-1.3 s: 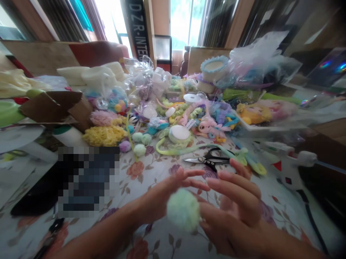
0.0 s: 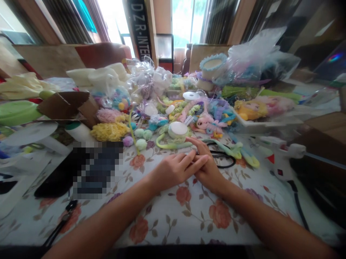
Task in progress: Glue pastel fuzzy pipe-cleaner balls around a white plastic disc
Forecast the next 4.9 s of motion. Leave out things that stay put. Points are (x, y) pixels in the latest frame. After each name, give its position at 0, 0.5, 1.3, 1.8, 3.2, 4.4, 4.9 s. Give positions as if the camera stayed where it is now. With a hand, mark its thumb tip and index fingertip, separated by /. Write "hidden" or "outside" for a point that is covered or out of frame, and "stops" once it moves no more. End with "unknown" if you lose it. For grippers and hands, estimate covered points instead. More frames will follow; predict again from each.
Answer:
left hand: (194, 166)/(206, 160) (183, 152)/(178, 140) (183, 158)/(191, 150) (188, 161)/(187, 152) (188, 159)/(187, 151) (186, 158)/(185, 153) (187, 159)/(184, 154)
right hand: (190, 161)/(181, 151) (190, 152)/(188, 156) (187, 155)/(185, 158) (188, 155)/(188, 152) (190, 158)/(187, 157) (189, 160)/(186, 160) (188, 160)/(187, 161)

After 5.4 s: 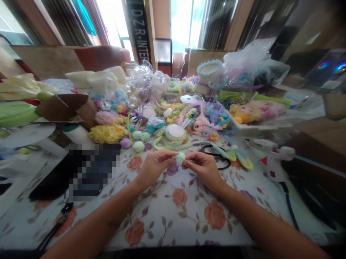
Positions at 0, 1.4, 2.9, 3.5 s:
left hand: (178, 160)/(179, 155) (181, 165)/(182, 158) (177, 167)/(180, 160) (167, 151)/(168, 141)
right hand: (183, 161)/(185, 161) (183, 165)/(185, 169) (179, 162)/(185, 166) (179, 156)/(184, 162)

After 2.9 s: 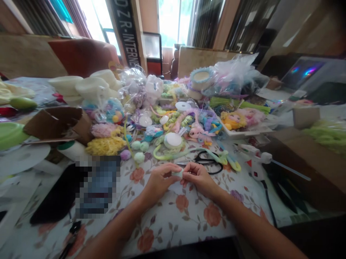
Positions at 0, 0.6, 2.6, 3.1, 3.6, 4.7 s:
pale green fuzzy ball: (178, 173) (178, 167) (144, 144) stops
left hand: (179, 177)/(181, 170) (170, 164)/(170, 153) unknown
right hand: (181, 173)/(186, 176) (181, 169)/(185, 172) (207, 151)/(204, 152) (206, 151)/(204, 152) (208, 145)/(206, 146) (181, 144)/(182, 138)

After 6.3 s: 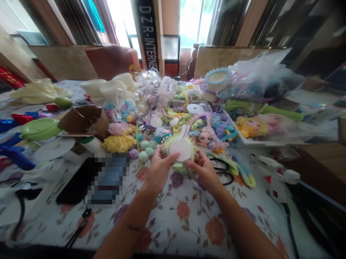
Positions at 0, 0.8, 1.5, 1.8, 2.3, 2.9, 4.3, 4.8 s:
white plastic disc with fuzzy doll decoration: (180, 150) (185, 158) (158, 151) (162, 153) (144, 149) (121, 143) (117, 144) (118, 144)
long green, yellow and blue pipe cleaner: (227, 159) (227, 159) (206, 156) (220, 158) (207, 155) (206, 148) (212, 156) (212, 156)
left hand: (179, 151)/(171, 139) (151, 138)/(145, 133) (160, 153)/(159, 145) (162, 156)/(160, 149) unknown
right hand: (186, 161)/(188, 146) (190, 163)/(192, 149) (195, 162)/(194, 160) (194, 151)/(194, 139) (182, 175)/(176, 169) (204, 142)/(200, 138) (160, 144)/(160, 150) (153, 150)/(155, 148)

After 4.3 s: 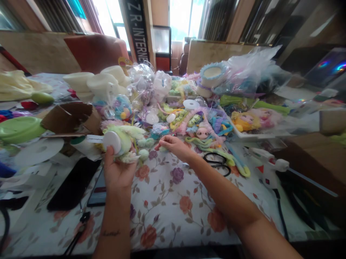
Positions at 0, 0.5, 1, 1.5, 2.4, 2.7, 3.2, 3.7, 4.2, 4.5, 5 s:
pale green fuzzy ball: (150, 143) (152, 146) (203, 157) (198, 158) (187, 160) (187, 160) (192, 176) stops
white plastic disc with fuzzy doll decoration: (113, 142) (114, 142) (137, 142) (148, 144) (161, 146) (165, 147) (169, 150) (179, 149) (181, 150) stops
long green, yellow and blue pipe cleaner: (212, 150) (212, 150) (212, 150) (222, 141) (217, 140) stops
black-handled scissors: (211, 162) (211, 162) (199, 163) (198, 144) (204, 146) stops
left hand: (109, 146)/(113, 137) (110, 146)/(114, 137) (135, 145)/(140, 137) (147, 147)/(146, 138) (162, 152)/(156, 141) (165, 153)/(162, 143) (170, 155)/(166, 144) (178, 151)/(179, 149) (182, 160)/(182, 151) (187, 162)/(185, 156) (186, 157)/(184, 157)
right hand: (159, 141)/(160, 147) (151, 147)/(153, 145) (203, 160)/(201, 156) (201, 139)/(200, 135) (200, 158)/(198, 146) (191, 169)/(187, 169) (190, 172)/(191, 176) (187, 164)/(188, 167) (185, 163)/(187, 168) stops

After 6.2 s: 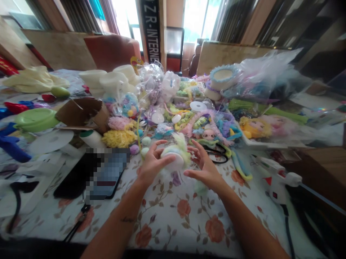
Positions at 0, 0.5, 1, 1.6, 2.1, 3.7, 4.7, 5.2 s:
white plastic disc with fuzzy doll decoration: (173, 159) (187, 168) (190, 176) (190, 172) (187, 168) (174, 157) (170, 153) (172, 154)
white hot glue gun: (278, 177) (278, 177) (278, 177) (278, 177) (278, 177) (272, 176) (203, 184) (202, 182)
left hand: (176, 156)/(167, 142) (188, 182)/(184, 157) (183, 187)/(185, 188) (183, 179)/(187, 161) (183, 177)/(182, 159) (166, 155)/(169, 152) (166, 159)/(164, 146) (168, 160)/(166, 146)
right hand: (184, 171)/(192, 141) (188, 175)/(195, 145) (198, 177)/(204, 158) (195, 175)/(209, 152) (190, 176)/(206, 146) (256, 179)/(251, 178) (188, 188)/(186, 188) (189, 186)/(187, 197)

